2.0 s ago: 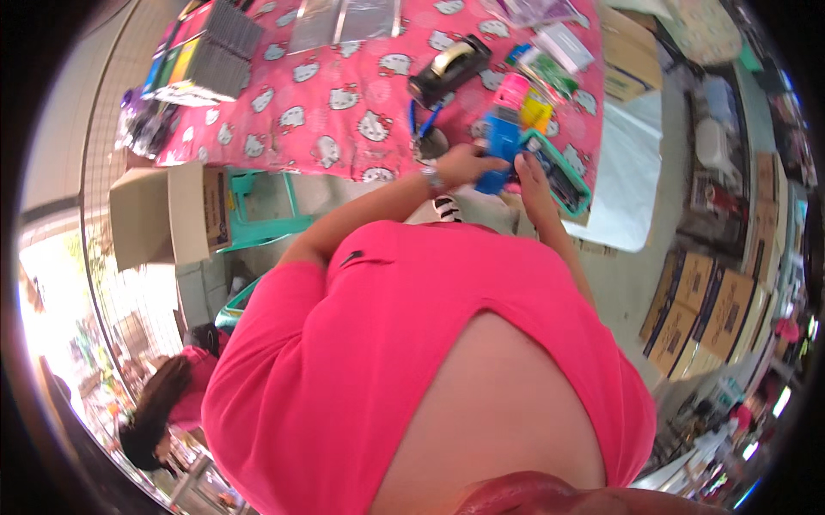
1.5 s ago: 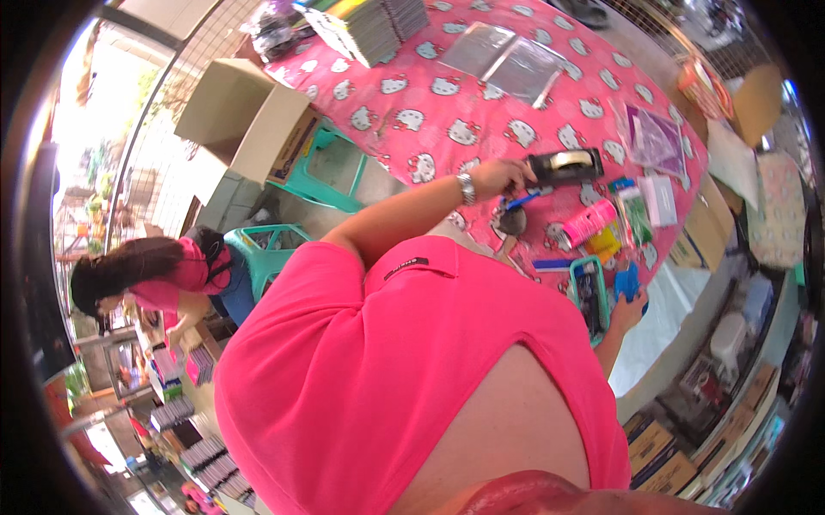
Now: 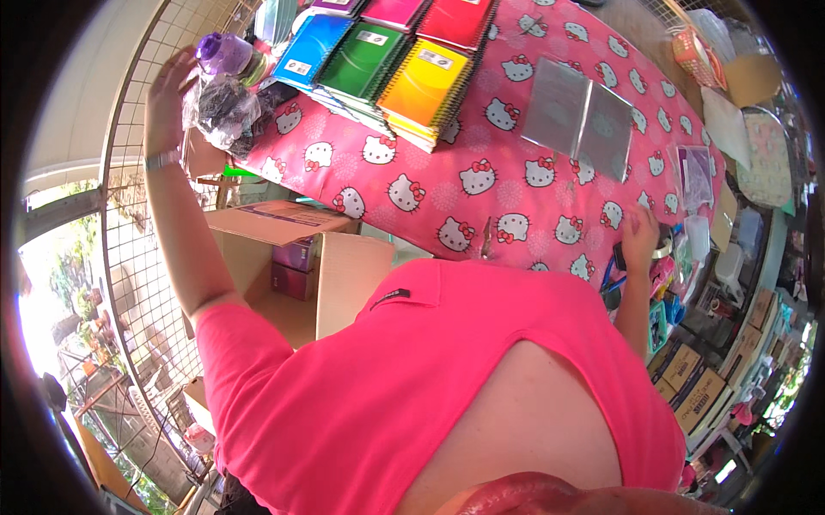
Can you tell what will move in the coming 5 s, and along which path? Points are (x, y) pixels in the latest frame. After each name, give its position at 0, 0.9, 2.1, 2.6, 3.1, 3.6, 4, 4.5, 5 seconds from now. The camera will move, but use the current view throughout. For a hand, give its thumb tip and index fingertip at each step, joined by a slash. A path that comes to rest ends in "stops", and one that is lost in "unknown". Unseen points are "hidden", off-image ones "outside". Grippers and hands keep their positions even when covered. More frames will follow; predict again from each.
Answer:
bundle of colorful spiral notebooks: hidden outside (369, 142) (344, 157) (324, 161) (323, 170) (409, 200) (554, 220) (541, 218)
left hand: (182, 60)/(192, 49) outside (281, 145)/(325, 114) (331, 172)/(326, 151) (312, 170)/(320, 155) (310, 172)/(319, 160) (395, 185)/(405, 168) (541, 232)/(554, 198) (522, 231)/(545, 202)
right hand: (631, 216)/(634, 207) outside (353, 36)/outside (414, 64)/(439, 31) (379, 40)/(406, 21) (329, 59)/(306, 55) (457, 200)/(442, 159) (555, 239)/(583, 215) (538, 236)/(570, 211)

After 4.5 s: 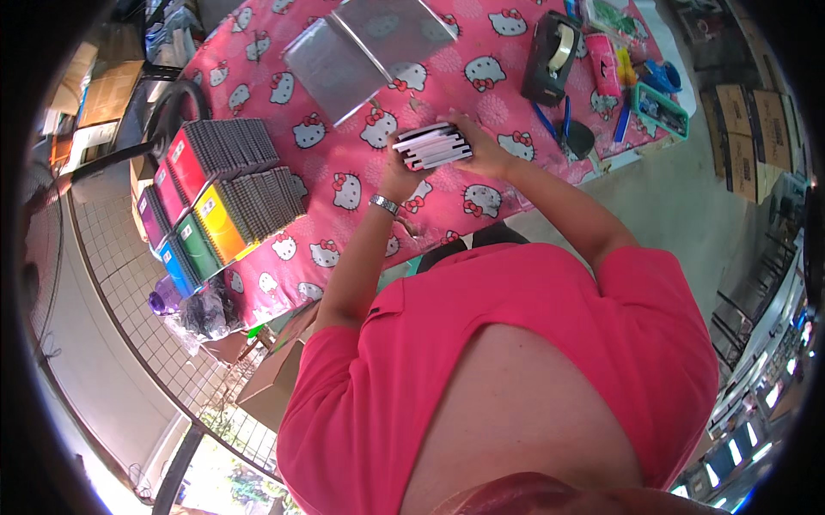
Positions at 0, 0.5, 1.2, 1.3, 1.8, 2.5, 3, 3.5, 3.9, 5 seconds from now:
bundle of colorful spiral notebooks: (432, 145) (424, 154) (417, 155) (436, 149) (525, 136) (526, 129) (439, 152) (429, 139) stops
clear plastic wrapping sheet: hidden hidden hidden hidden (400, 27) (354, 71) (432, 175) (428, 168) (430, 161) (431, 137)
left hand: (437, 165)/(411, 131) (431, 176)/(412, 140) (429, 175)/(414, 143) (429, 170)/(423, 130) (435, 43)/(430, 41) (384, 94)/(376, 88) (429, 219)/(442, 206) (432, 222)/(437, 215) (418, 206)/(419, 199) (446, 179)/(447, 156)
right hand: (453, 158)/(445, 113) (439, 172)/(435, 123) (427, 176)/(421, 130) (443, 167)/(447, 123) (516, 150)/(542, 122) (516, 144)/(546, 117) (451, 129)/(457, 132) (435, 119)/(457, 122) (428, 129)/(458, 103) (420, 98)/(406, 84)

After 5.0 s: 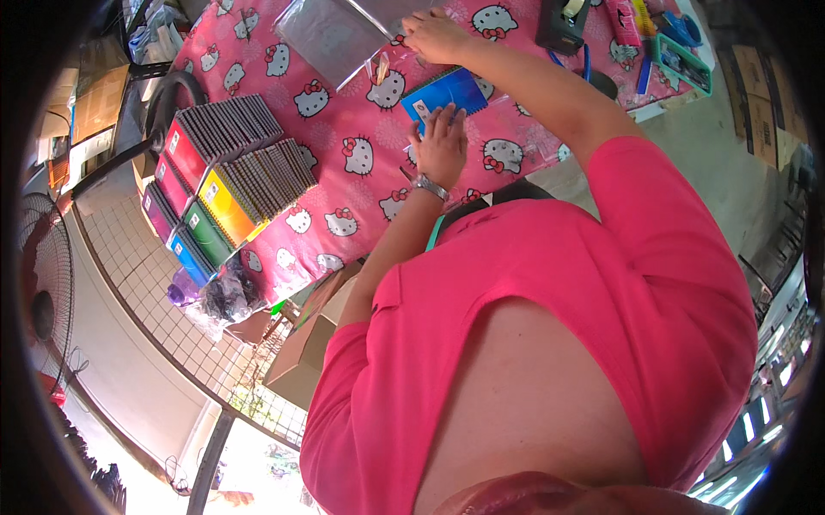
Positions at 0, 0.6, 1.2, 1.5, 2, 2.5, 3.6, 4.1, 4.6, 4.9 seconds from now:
bundle of colorful spiral notebooks: (443, 100) (435, 106) (440, 91) (431, 96) (434, 97) (434, 99) (441, 135) (447, 137) (437, 134) (440, 133)
clear plastic wrapping sheet: (441, 93) (440, 99) (443, 89) (436, 93) (434, 95) (434, 98) (441, 132) stops
left hand: (462, 136)/(460, 111) (411, 125)/(408, 104) (434, 105)/(431, 105) (431, 108)/(424, 106) (433, 120)/(431, 95) (436, 126)/(436, 107) (417, 146)/(425, 120) (430, 146)/(432, 124) (433, 153)/(428, 143) (428, 146)/(418, 141)
right hand: (425, 54)/(408, 41) (446, 100)/(436, 86) (431, 152)/(431, 114) (552, 26)/(561, 25) (540, 59)/(537, 58) (446, 109)/(452, 95) (472, 134)/(450, 115) (459, 136)/(449, 125) (453, 142)/(454, 131) (509, 44)/(511, 35)

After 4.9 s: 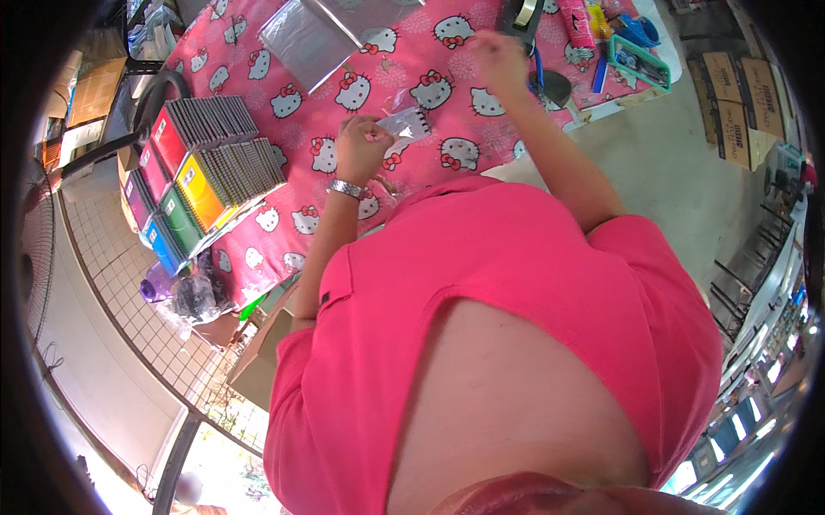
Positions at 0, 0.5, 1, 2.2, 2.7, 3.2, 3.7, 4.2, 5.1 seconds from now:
bundle of colorful spiral notebooks: (404, 127) (405, 128) (409, 127) (392, 132) (391, 135) (393, 135) (397, 136) (382, 127) (393, 129)
clear plastic wrapping sheet: (404, 125) (405, 126) (408, 125) (390, 125) (391, 130) (392, 130) (396, 132) (381, 124) (393, 127)
left hand: (391, 139)/(383, 134) (391, 133)/(388, 117) (393, 126)/(384, 107) (350, 140)/(355, 118) (367, 140)/(379, 120) (380, 127)/(379, 116) (384, 155)/(387, 138) (382, 140)/(371, 122) (380, 134)/(375, 119)
right hand: (472, 49)/(475, 41) (514, 71)/(513, 70) (405, 116)/(420, 98) (427, 113)/(415, 100) (398, 109)/(395, 95) (402, 123)/(396, 111) (413, 154)/(407, 139) (398, 122)/(399, 115) (391, 84)/(402, 91)

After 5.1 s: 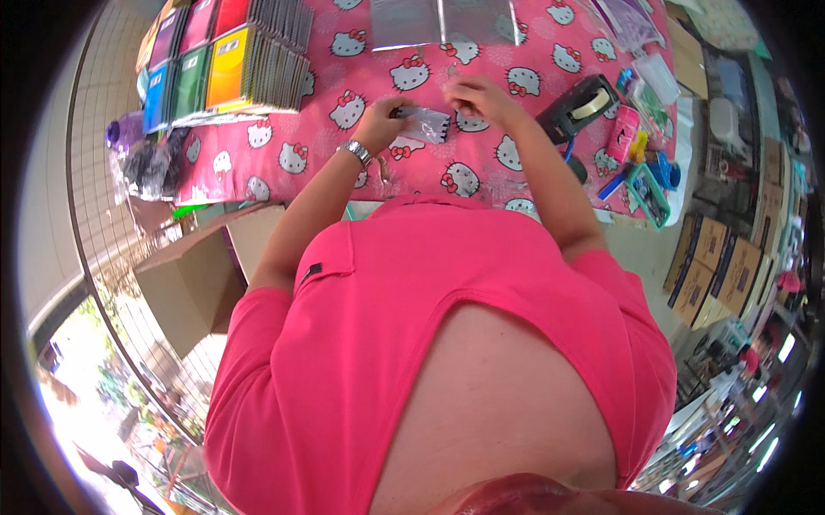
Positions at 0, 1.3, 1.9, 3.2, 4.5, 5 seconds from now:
bundle of colorful spiral notebooks: (423, 125) (221, 272) (293, 237) hidden hidden hidden
clear plastic wrapping sheet: (423, 124) (221, 271) (293, 237) hidden hidden hidden
bundle of colorful spiral notebooks: hidden hidden hidden (174, 34) (180, 117) (188, 133)
left hand: (408, 122)/(411, 107) (221, 348)/(220, 340) (289, 230)/(286, 226) (155, 48)/(151, 49) (168, 131)/(168, 123) (167, 148)/(177, 135)
right hand: (450, 87)/(453, 99) (233, 279)/(214, 262) (275, 270)/(244, 268) outside outside outside

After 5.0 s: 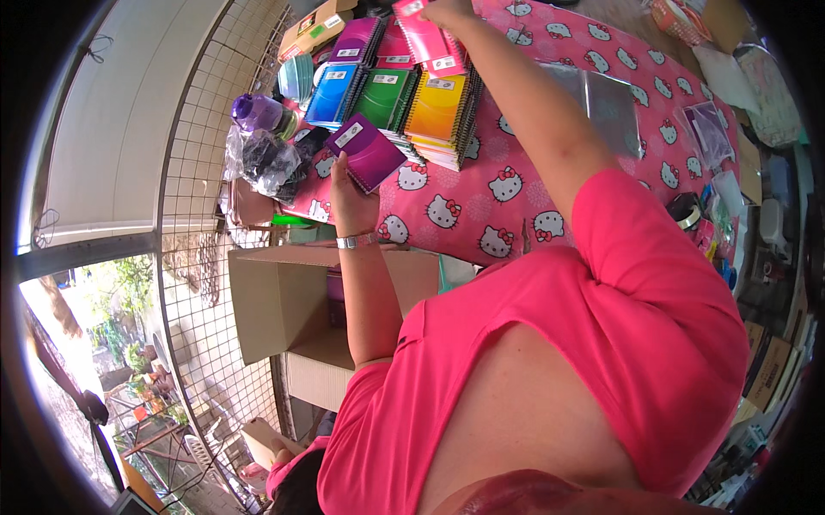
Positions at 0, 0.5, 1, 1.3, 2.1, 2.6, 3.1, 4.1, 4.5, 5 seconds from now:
bundle of colorful spiral notebooks: (365, 152) (393, 192) (373, 187) (371, 194) (418, 201) (537, 194) (526, 209) (636, 230) (637, 229) (646, 257)
clear plastic wrapping sheet: hidden hidden hidden hidden hidden hidden hidden (602, 111) (603, 112) (567, 65)
left hand: (338, 156)/(349, 148) (368, 185)/(381, 176) (345, 185)/(357, 171) (337, 197)/(350, 182) (374, 204)/(402, 182) (534, 217)/(521, 178) (524, 223)/(532, 208) (616, 147)/(611, 142) (617, 143)/(611, 142) (561, 77)/(567, 72)
right hand: (421, 9)/outside (446, 97)/(466, 75) (392, 96)/(417, 75) (357, 87)/(363, 59) (402, 168)/(416, 146) (540, 215)/(562, 168) (533, 223)/(543, 189) (646, 231)/(652, 230) (641, 231)/(656, 229) (657, 256)/(664, 260)

